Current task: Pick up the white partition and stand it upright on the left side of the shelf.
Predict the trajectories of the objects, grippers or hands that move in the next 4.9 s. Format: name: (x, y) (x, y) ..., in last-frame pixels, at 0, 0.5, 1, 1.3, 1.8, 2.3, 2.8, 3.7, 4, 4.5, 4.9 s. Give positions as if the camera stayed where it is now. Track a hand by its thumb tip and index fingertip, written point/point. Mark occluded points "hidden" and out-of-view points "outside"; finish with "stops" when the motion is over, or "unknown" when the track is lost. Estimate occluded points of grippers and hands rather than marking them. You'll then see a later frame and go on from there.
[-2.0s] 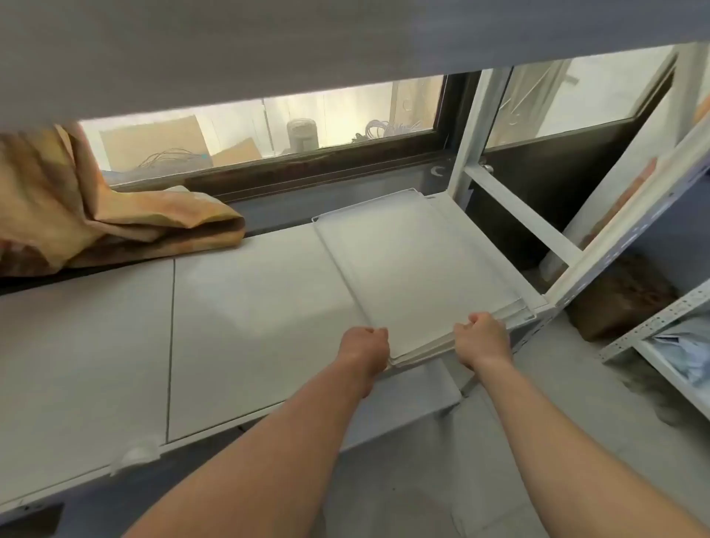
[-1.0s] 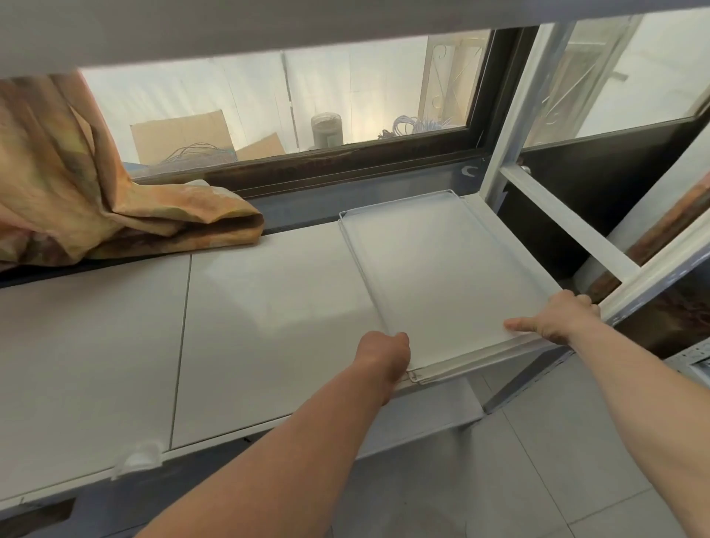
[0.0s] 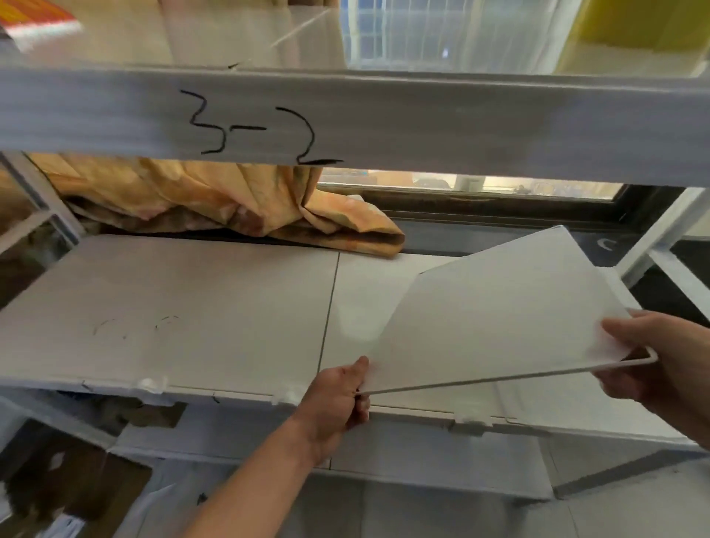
translucent white partition panel: (505, 318) (346, 299) (264, 293) (252, 283) (232, 251) (224, 239) (221, 240) (227, 246) (227, 252) stops
left hand: (367, 357)/(381, 375) (190, 402)/(211, 408) (101, 411)/(131, 420) (88, 403)/(124, 401) (102, 375)/(120, 359) (117, 359)/(112, 367) (115, 373)/(123, 373) (121, 353)/(108, 375) (108, 361)/(114, 370) (122, 370)/(132, 365) (109, 370)/(123, 373)
right hand: (599, 331)/(592, 349) (234, 297)/(230, 328) (53, 269)/(51, 292) (19, 255)/(29, 282) (5, 224)/(30, 256) (11, 206)/(35, 233) (15, 214)/(29, 245) (28, 245)/(80, 262) (35, 245)/(60, 272) (38, 260)/(57, 280) (42, 259)/(52, 285)

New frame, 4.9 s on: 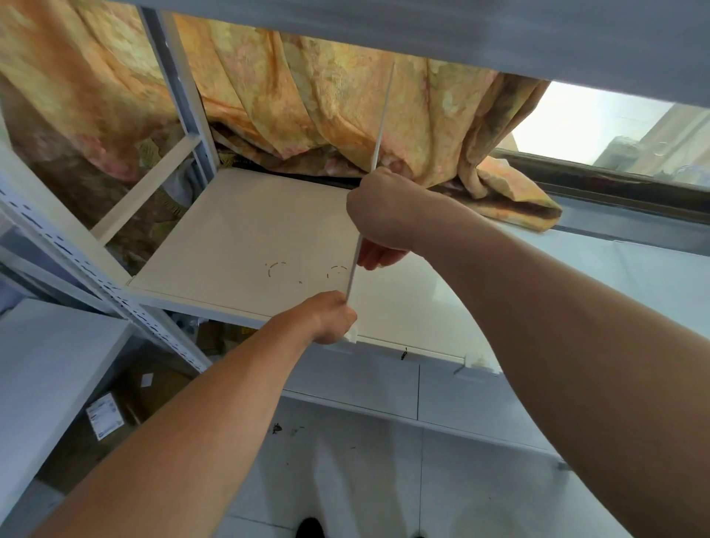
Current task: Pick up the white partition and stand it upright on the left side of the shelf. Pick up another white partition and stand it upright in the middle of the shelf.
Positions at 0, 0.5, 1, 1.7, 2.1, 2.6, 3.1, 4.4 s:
translucent white partition panel: (367, 205) (366, 204) (358, 206) (311, 195) stops
translucent white partition panel: (666, 288) (666, 288) (666, 288) (666, 288) (666, 288) outside outside (607, 251)
left hand: (336, 315)/(337, 318) (334, 327)/(339, 320) (340, 323)/(332, 334) (469, 380)/(448, 354) (701, 401)/(672, 378) outside/(691, 380) (704, 370)/outside (559, 383)/(512, 320)
right hand: (361, 202)/(359, 230) (364, 254)/(379, 259) (355, 218)/(364, 245) (641, 397)/(638, 413) outside outside outside (669, 212)/(649, 234)

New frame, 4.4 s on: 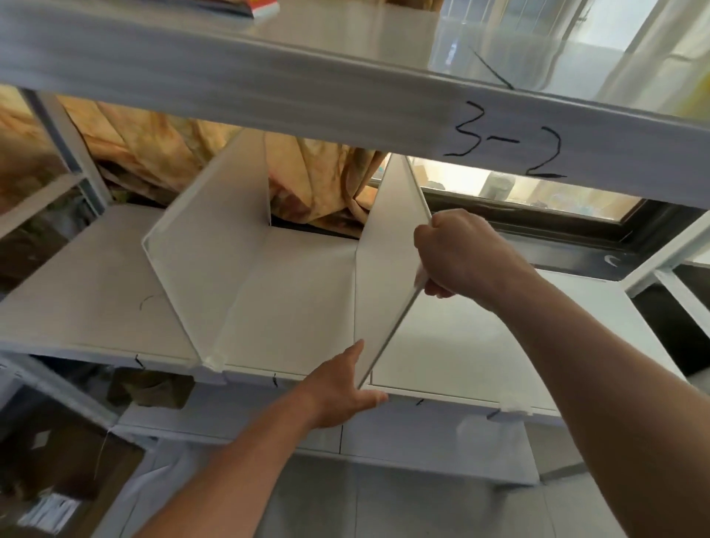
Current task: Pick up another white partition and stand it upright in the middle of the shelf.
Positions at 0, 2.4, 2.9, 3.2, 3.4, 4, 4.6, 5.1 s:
translucent white partition panel: (388, 266) (371, 255) (373, 255) (376, 260) (379, 260) (375, 261) (374, 263) (370, 272)
left hand: (388, 395)/(362, 338) (361, 357)/(351, 369) (345, 374)/(346, 366) (354, 363)/(349, 366) (358, 362)/(350, 365) (358, 372)/(353, 370) (350, 372)/(349, 375) (362, 383)/(354, 389)
right hand: (420, 230)/(419, 250) (375, 240)/(373, 260) (381, 246)/(376, 265) (385, 256)/(380, 272) (390, 253)/(387, 274) (378, 268)/(380, 279) (381, 266)/(379, 284) (374, 247)/(378, 283)

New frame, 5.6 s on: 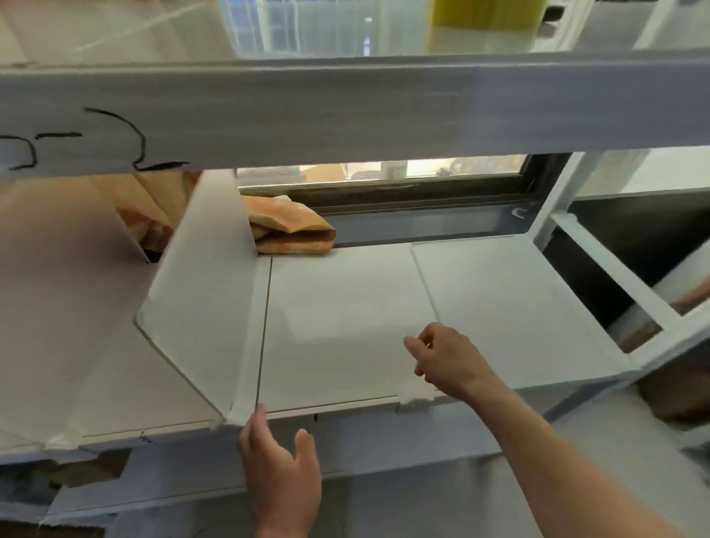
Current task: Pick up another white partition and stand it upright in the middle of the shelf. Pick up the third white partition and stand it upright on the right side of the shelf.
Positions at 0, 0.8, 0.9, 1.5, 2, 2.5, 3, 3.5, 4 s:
translucent white partition panel: (513, 308) (512, 306) (513, 307) (512, 260) (447, 253) (433, 253) stops
left hand: (300, 435)/(261, 408) (497, 404)/(479, 382) (499, 407)/(479, 381) (505, 379)/(468, 363) (455, 359)/(431, 357) (438, 367)/(425, 372) (439, 370)/(430, 379) stops
right hand: (409, 335)/(417, 352) (594, 355)/(621, 362) (593, 355)/(622, 363) (581, 273)/(582, 286) (484, 229)/(485, 250) (472, 240)/(476, 267) (462, 242)/(472, 271) (463, 238)/(474, 267) (462, 246)/(467, 269)

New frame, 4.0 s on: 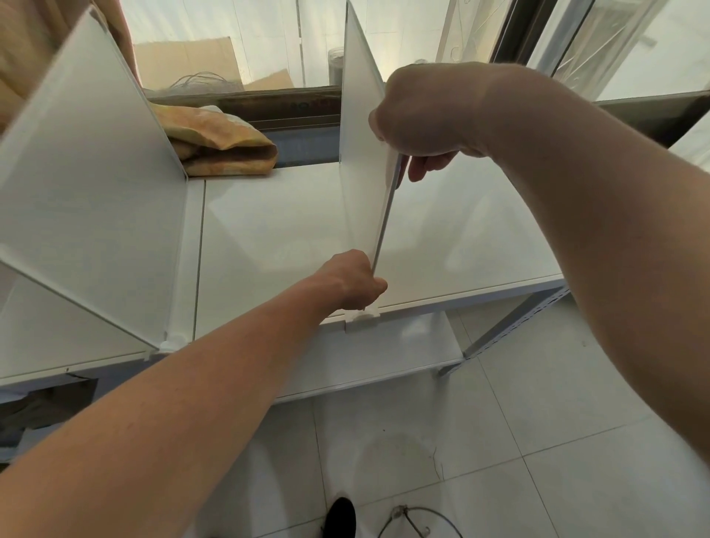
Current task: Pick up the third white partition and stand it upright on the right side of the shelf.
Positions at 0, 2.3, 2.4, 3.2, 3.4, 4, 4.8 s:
translucent white partition panel: (364, 158) (368, 178) (356, 177) (353, 170) (352, 168) (354, 164) (344, 157)
left hand: (377, 281)/(366, 296) (358, 322)/(356, 306) (362, 313)/(360, 307) (358, 313)/(360, 306) (359, 312)/(362, 301) (361, 309)/(360, 306) (371, 295)/(358, 298)
right hand: (383, 131)/(389, 160) (383, 112)/(381, 157) (415, 176)/(406, 197) (356, 301)/(376, 312) (359, 297)/(372, 311) (357, 297)/(366, 316) (359, 242)/(381, 273)

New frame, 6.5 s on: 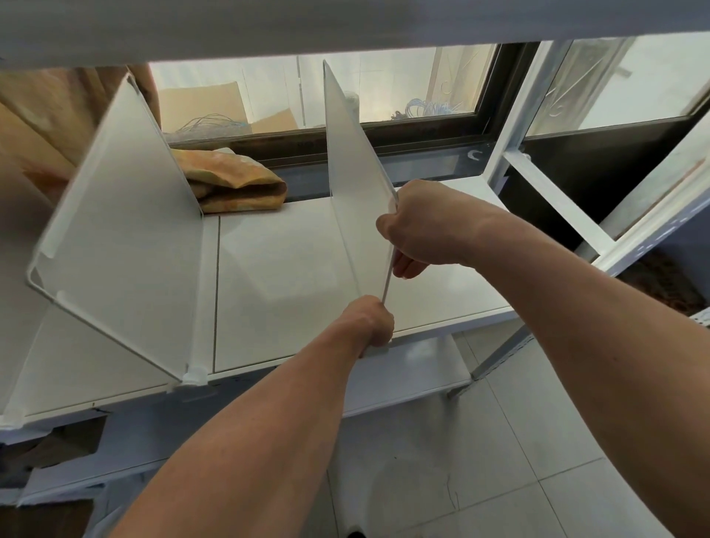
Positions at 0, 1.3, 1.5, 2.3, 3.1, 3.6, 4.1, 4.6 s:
right hand: (377, 218)/(388, 233) (378, 192)/(387, 196) (377, 197)/(385, 199) (379, 205)/(388, 216) (380, 237)/(391, 255) (382, 236)/(392, 253) (375, 235)/(395, 251) (393, 203)/(417, 233)

